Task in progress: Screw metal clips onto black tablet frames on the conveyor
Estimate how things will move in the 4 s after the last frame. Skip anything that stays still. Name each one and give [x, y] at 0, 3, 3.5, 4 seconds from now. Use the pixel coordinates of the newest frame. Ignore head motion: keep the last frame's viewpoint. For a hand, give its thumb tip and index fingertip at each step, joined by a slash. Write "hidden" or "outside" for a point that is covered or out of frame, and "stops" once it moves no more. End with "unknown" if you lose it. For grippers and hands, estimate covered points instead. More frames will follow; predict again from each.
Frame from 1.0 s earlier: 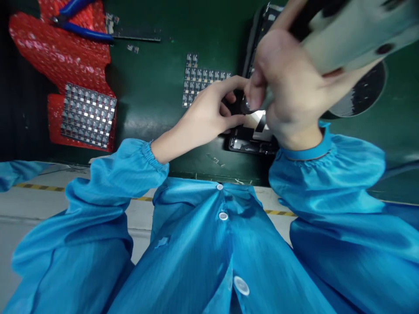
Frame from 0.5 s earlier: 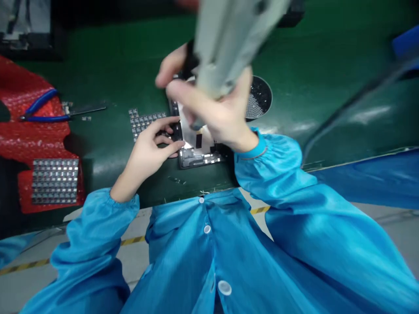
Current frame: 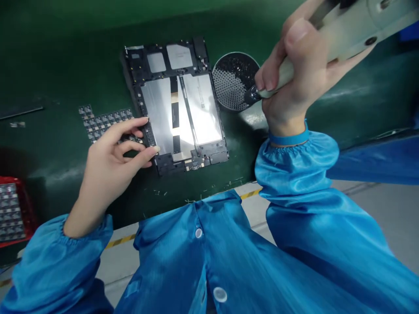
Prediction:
gray electric screwdriver: [337, 39] hidden [286, 51] [349, 25]
black tablet frame: [177, 106] [177, 106] [175, 112] outside
left hand: [159, 156]/[149, 119] [162, 155]/[168, 147] [151, 151]/[131, 128] outside
right hand: [297, 23]/[306, 2] [80, 163]/[103, 62] unknown

